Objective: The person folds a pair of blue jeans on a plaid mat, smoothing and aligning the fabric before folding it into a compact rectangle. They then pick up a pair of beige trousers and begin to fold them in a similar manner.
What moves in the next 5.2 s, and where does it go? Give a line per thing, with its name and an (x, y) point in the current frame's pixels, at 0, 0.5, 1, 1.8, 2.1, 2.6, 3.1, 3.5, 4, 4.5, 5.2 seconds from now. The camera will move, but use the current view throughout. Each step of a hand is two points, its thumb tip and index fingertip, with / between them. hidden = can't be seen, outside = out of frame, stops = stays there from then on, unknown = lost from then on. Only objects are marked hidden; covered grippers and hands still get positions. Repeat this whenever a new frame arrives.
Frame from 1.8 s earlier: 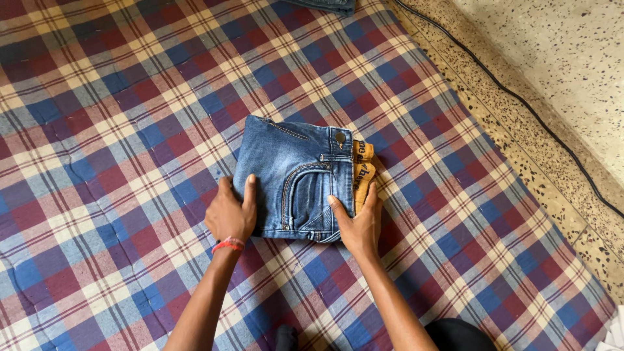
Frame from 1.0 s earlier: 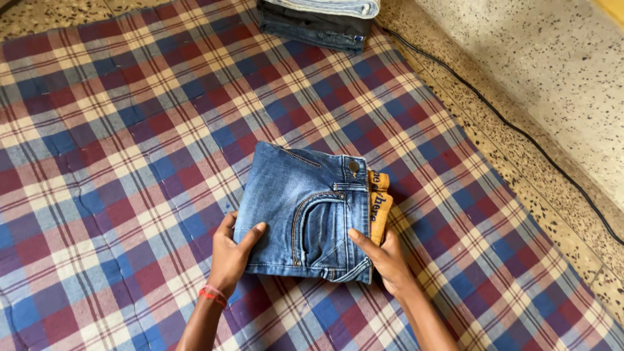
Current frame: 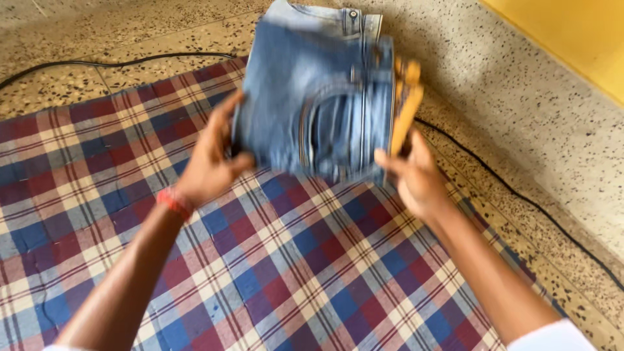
folded blue jeans with orange waistband lining: (320, 105) (315, 39) (340, 34) stops
left hand: (248, 162)/(241, 93) (306, 112)/(294, 78) (299, 194)/(284, 165) (351, 340)/(343, 301) outside/(348, 314) outside outside outside outside outside outside
right hand: (377, 152)/(400, 121) (346, 107)/(356, 65) (328, 188)/(343, 161) (360, 342)/(372, 308) outside/(376, 322) outside outside outside outside outside outside

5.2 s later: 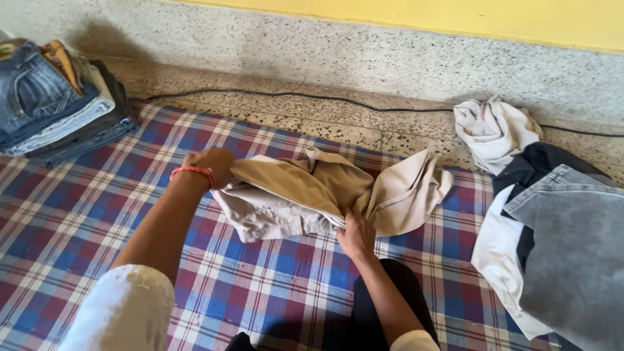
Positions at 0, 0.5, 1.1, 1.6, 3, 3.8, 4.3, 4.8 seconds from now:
beige trousers: (322, 195) (245, 200) (249, 196) (248, 195) (233, 186) (194, 196) (182, 197) (182, 205)
left hand: (234, 176)/(226, 172) (119, 130)/(107, 114) (134, 195)/(141, 187) (142, 215)/(140, 212) (159, 221)/(158, 226) (80, 267)/(67, 276) (103, 292)/(96, 301) (64, 321)/(52, 343)
right hand: (338, 224)/(343, 205) (306, 165)/(308, 153) (269, 256)/(262, 227) (269, 253)/(263, 222) (193, 224)/(192, 206) (164, 245)/(155, 230) (171, 237)/(168, 222) (168, 241)/(164, 234)

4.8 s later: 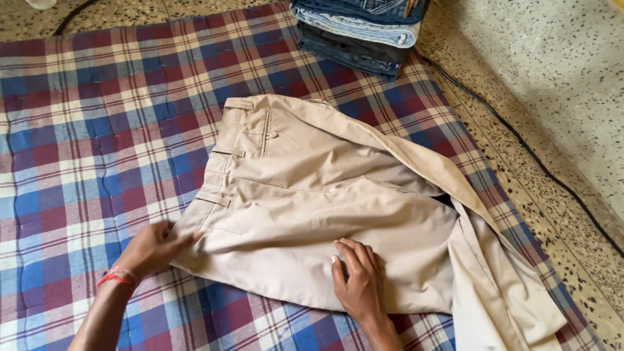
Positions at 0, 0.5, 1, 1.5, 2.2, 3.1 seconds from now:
beige trousers: (366, 207) (362, 207) (354, 216) (315, 214) (277, 197) (287, 204)
left hand: (198, 236)/(177, 240) (240, 145)/(229, 157) (243, 150)/(227, 140) (183, 148)/(173, 133) (108, 184)/(89, 189) (157, 243)/(150, 213)
right hand: (335, 259)/(337, 244) (332, 259)/(333, 241) (364, 169)/(391, 131) (342, 147)/(347, 146) (241, 229)/(244, 197) (291, 302)/(280, 291)

